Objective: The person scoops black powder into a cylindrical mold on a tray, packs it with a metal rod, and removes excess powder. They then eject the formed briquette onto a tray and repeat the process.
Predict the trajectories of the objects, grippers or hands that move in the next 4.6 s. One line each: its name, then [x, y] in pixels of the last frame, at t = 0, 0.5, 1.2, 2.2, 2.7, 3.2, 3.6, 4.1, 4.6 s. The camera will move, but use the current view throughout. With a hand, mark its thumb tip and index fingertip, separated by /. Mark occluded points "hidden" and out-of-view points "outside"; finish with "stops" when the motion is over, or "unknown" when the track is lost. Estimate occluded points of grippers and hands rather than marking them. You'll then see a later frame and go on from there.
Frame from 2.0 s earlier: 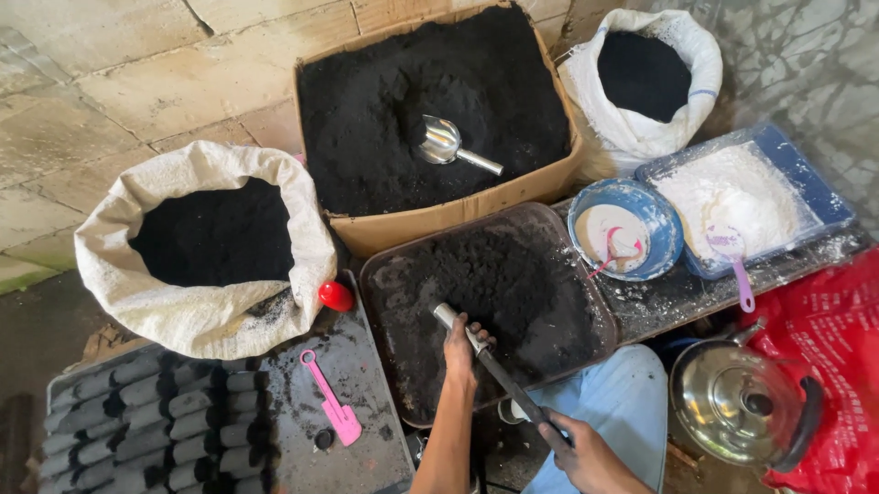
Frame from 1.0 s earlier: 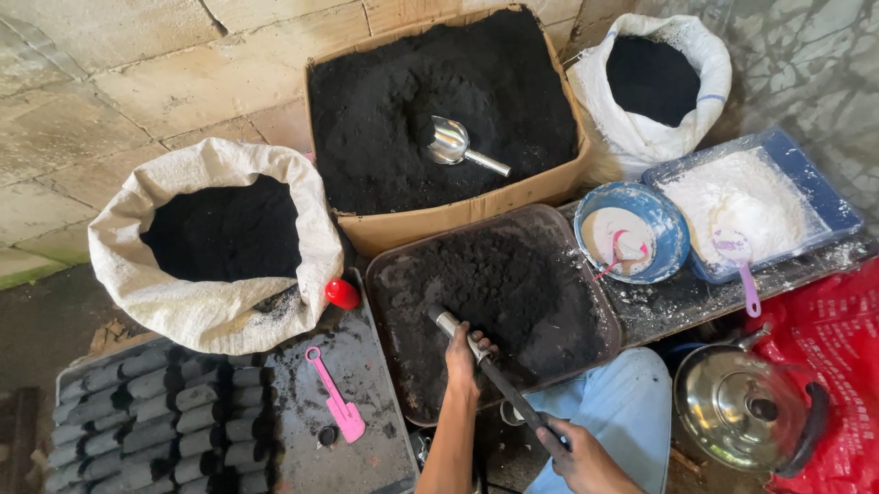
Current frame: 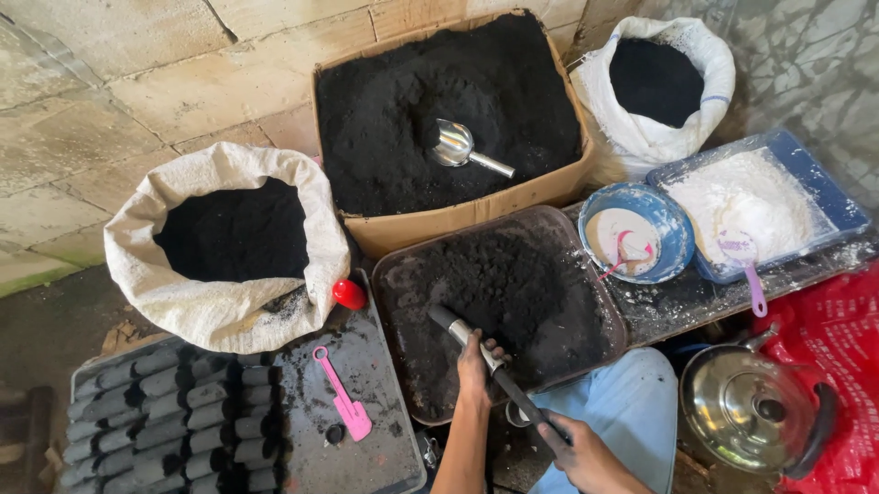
shiny metal cylindrical mold: [472, 343] [474, 320] [408, 309] [398, 327] stops
long dark metal rod: [511, 388] [568, 406] [521, 290] stops
black cylindrical briquette: [442, 316] [444, 320] [444, 320] [497, 316] [478, 313] [449, 311] [452, 314] [390, 319] [256, 391]
left hand: [478, 330]/[476, 333] [474, 301]/[483, 311] [422, 325]/[391, 305] [476, 333]/[442, 298] [468, 348]/[421, 304] [430, 376]/[392, 357] [429, 376]/[394, 358] [428, 383]/[398, 364] [452, 426]/[431, 408]
right hand: [540, 418]/[540, 412] [603, 446]/[592, 439] [536, 313]/[547, 303] [477, 310]/[500, 309] [445, 314]/[461, 308] [434, 321]/[456, 310] [444, 313]/[456, 313] [363, 339]/[370, 330] [237, 408]/[250, 388]

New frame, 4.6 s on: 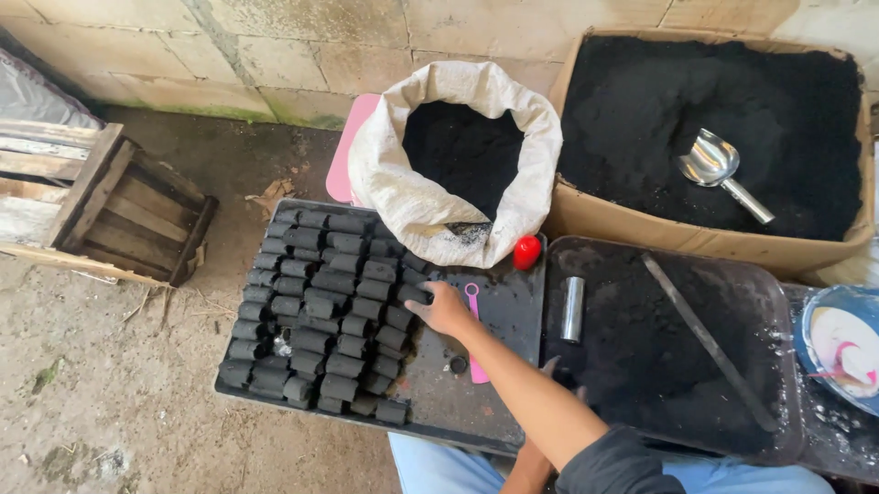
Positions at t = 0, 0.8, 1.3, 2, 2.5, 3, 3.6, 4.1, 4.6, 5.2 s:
long dark metal rod: [707, 340] [707, 340] [707, 340] [706, 335] [672, 265] [659, 268] [672, 315] stops
left hand: [566, 424]/[547, 396] [594, 381]/[593, 358] [644, 362]/[620, 324] [635, 346]/[622, 316] [634, 344]/[624, 317] [636, 342]/[626, 315] [628, 344]/[617, 320] [634, 345]/[621, 312] [613, 358]/[600, 316] [619, 361]/[601, 319]
right hand: [412, 299]/[420, 289] [618, 302]/[621, 298] [645, 364]/[699, 340] [704, 342]/[711, 333] [683, 274]/[676, 258] [680, 278]/[664, 264] [680, 322]/[670, 307] [616, 263]/[656, 254] [579, 251]/[587, 242] [552, 291]/[550, 284]

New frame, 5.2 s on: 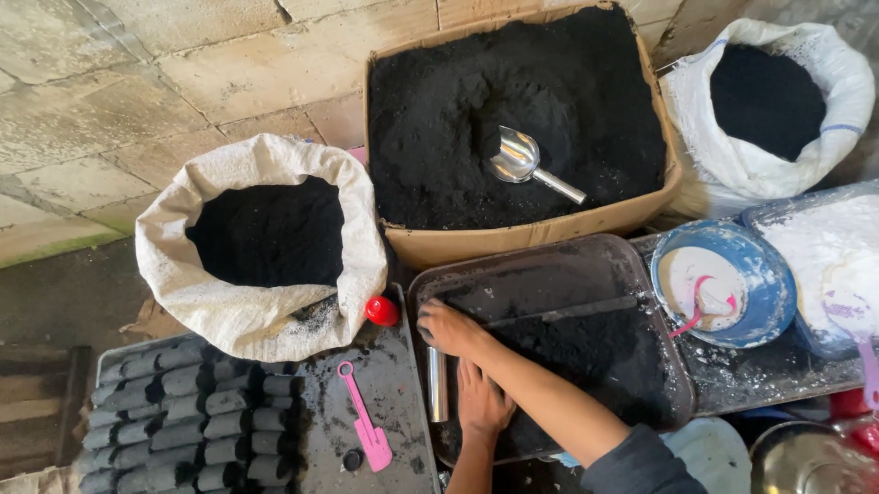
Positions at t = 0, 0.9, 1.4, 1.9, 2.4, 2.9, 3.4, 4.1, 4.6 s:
long dark metal rod: [547, 317] [546, 312] [507, 267] stops
left hand: [513, 384]/[483, 348] [507, 372]/[489, 342] [506, 371]/[488, 343] [507, 374]/[489, 345] [503, 373]/[479, 347] [518, 355]/[499, 325] [542, 345]/[530, 319] [539, 380]/[521, 342] [545, 455]/[525, 399]
right hand: [425, 339]/[423, 331] [560, 314]/[544, 309] [525, 271]/[504, 257] [515, 279]/[494, 263] [472, 336]/[459, 322] [583, 339]/[591, 304] [531, 345]/[533, 332] [598, 337]/[604, 306] [561, 371]/[578, 334]

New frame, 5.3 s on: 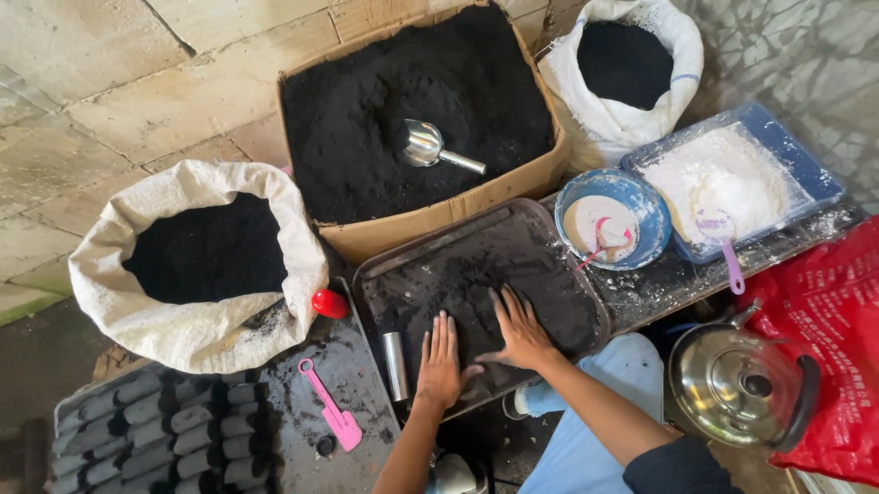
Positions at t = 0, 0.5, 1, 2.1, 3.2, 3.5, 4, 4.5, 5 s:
left hand: [486, 365]/[450, 320] [491, 332]/[482, 288] [485, 324]/[489, 285] [489, 329]/[491, 282] [462, 310]/[448, 294] [464, 308]/[454, 286] [473, 309]/[453, 280] [432, 291]/[409, 277] [467, 301]/[456, 278]
right hand: [476, 363]/[494, 291] [474, 310]/[477, 296] [437, 375]/[441, 348] [445, 362]/[440, 371] [466, 299]/[465, 291] [483, 318]/[475, 287] [468, 305]/[461, 285] [514, 265]/[520, 243] [460, 306]/[456, 278]

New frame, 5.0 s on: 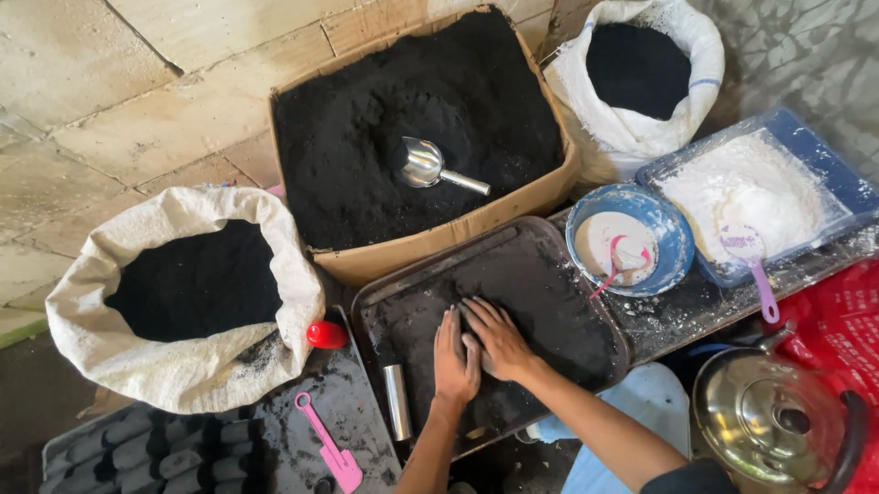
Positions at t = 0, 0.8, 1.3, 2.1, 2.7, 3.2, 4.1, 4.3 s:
left hand: [471, 339]/[458, 310] [454, 320]/[459, 334] [454, 345]/[449, 316] [459, 346]/[457, 317] [458, 352]/[442, 320] [450, 342]/[449, 333] [452, 334]/[447, 312] [451, 341]/[447, 316]
right hand: [464, 340]/[459, 310] [472, 316]/[467, 313] [468, 356]/[458, 326] [459, 324]/[456, 294] [454, 325]/[465, 324] [437, 308]/[431, 287] [462, 337]/[458, 317] [501, 361]/[515, 305]

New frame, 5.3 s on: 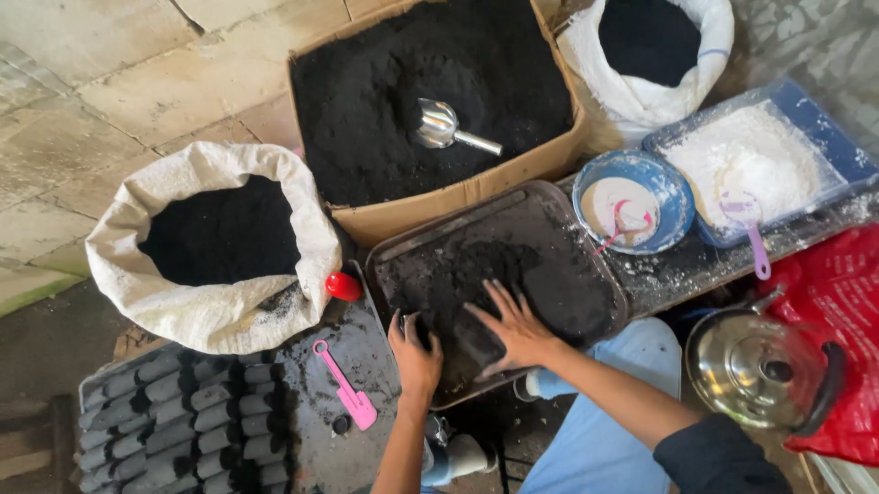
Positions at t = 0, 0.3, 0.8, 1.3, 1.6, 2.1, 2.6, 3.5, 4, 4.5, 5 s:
shiny metal cylindrical mold: [405, 332] [415, 334] [410, 332] [410, 330] [412, 328] [411, 330] [402, 353] [432, 333] [437, 334] [454, 311] [444, 303]
left hand: [429, 335]/[417, 314] [434, 335]/[427, 319] [422, 336]/[405, 315] [420, 334]/[406, 317] [420, 333]/[403, 317] [420, 334]/[400, 318] [418, 360]/[386, 359] [444, 331]/[417, 316] [451, 328]/[433, 319] [473, 295]/[467, 301] [453, 317]/[431, 305]
right hand: [485, 380]/[465, 306] [523, 368]/[520, 288] [448, 335]/[447, 279] [466, 273]/[461, 253] [426, 300]/[419, 270] [456, 267]/[457, 241] [395, 328]/[382, 303] [474, 285]/[493, 232] [497, 264]/[503, 236] [500, 275]/[511, 241] [502, 275]/[511, 243]

